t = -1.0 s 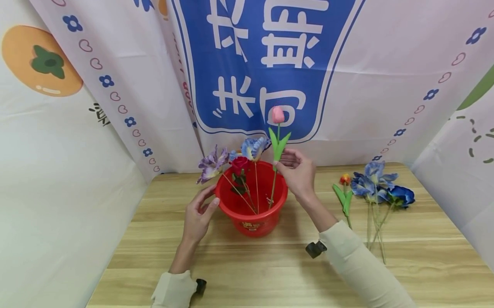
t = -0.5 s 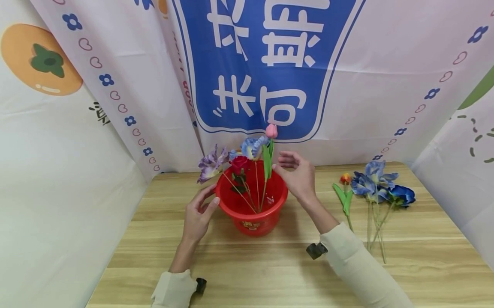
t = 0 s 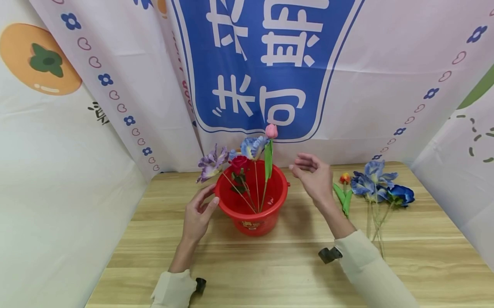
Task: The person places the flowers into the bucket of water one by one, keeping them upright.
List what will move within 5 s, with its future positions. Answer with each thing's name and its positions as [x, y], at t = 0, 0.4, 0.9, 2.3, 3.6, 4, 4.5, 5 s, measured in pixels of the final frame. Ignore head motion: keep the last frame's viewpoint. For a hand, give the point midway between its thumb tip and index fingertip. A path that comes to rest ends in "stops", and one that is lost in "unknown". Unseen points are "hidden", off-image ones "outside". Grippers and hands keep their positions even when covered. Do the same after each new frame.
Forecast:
light blue iris: [376, 190] [376, 190] [376, 190] [375, 191] [377, 171] [376, 169] [368, 160] [347, 145]
right hand: [287, 160] [314, 162] [348, 171] [368, 197] [368, 187] [367, 183] [357, 174] [336, 162]

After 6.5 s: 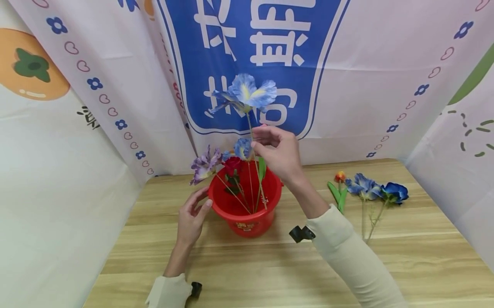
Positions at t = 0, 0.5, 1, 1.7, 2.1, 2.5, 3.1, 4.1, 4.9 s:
light blue iris: [249, 121] [238, 131] [238, 149] [241, 158] stops
right hand: [246, 137] [234, 143] [234, 160] [238, 170] [256, 169] [286, 171] [325, 180] [359, 197] [359, 204]

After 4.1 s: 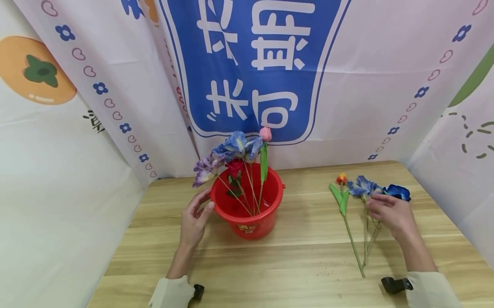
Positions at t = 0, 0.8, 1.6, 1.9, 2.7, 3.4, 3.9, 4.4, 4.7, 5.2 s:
light blue iris: [366, 202] [365, 202] [362, 192] [359, 186] [328, 159] [307, 139] [290, 126] [274, 132] [266, 141] [258, 149]
right hand: [361, 199] [361, 206] [358, 196] [354, 189] [323, 165] [301, 144] [285, 130] [269, 135] [260, 143] [252, 150]

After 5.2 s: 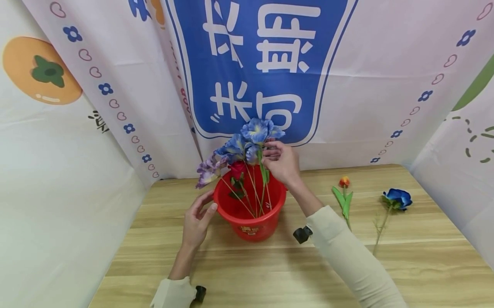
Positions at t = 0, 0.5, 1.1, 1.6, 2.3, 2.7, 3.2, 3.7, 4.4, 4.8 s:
orange-yellow tulip: [347, 215] [347, 215] [347, 215] [347, 215] [347, 215] [347, 215] [347, 215] [346, 214] [343, 212] [339, 201]
right hand: [256, 152] [256, 159] [264, 158] [285, 164] [323, 180] [332, 192] [341, 203] [341, 209] [336, 208] [331, 197]

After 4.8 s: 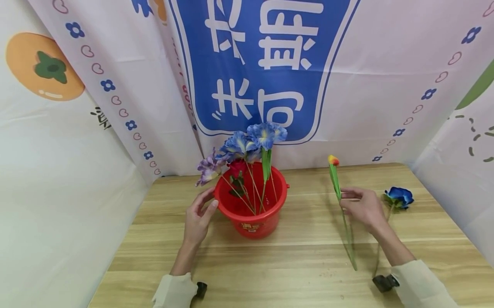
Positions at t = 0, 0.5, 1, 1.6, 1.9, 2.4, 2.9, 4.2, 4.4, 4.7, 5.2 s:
orange-yellow tulip: [340, 198] [332, 178] [321, 168] [306, 150] [302, 144] [298, 130] [275, 132] [259, 160] [259, 162] stops
right hand: [332, 195] [326, 181] [314, 171] [299, 155] [296, 150] [291, 135] [268, 137] [254, 164] [254, 165] [254, 167] [272, 168]

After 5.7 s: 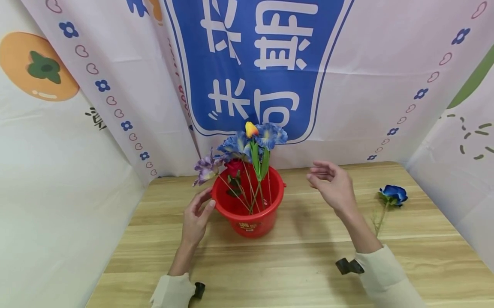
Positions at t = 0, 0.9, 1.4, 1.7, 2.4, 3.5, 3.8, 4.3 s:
dark blue rose: [386, 208] [386, 208] [386, 208] [386, 208] [381, 207] [372, 187] [365, 177] [350, 162]
right hand: [302, 169] [359, 185] [377, 197] [380, 206] [375, 213] [363, 195] [355, 186] [339, 172]

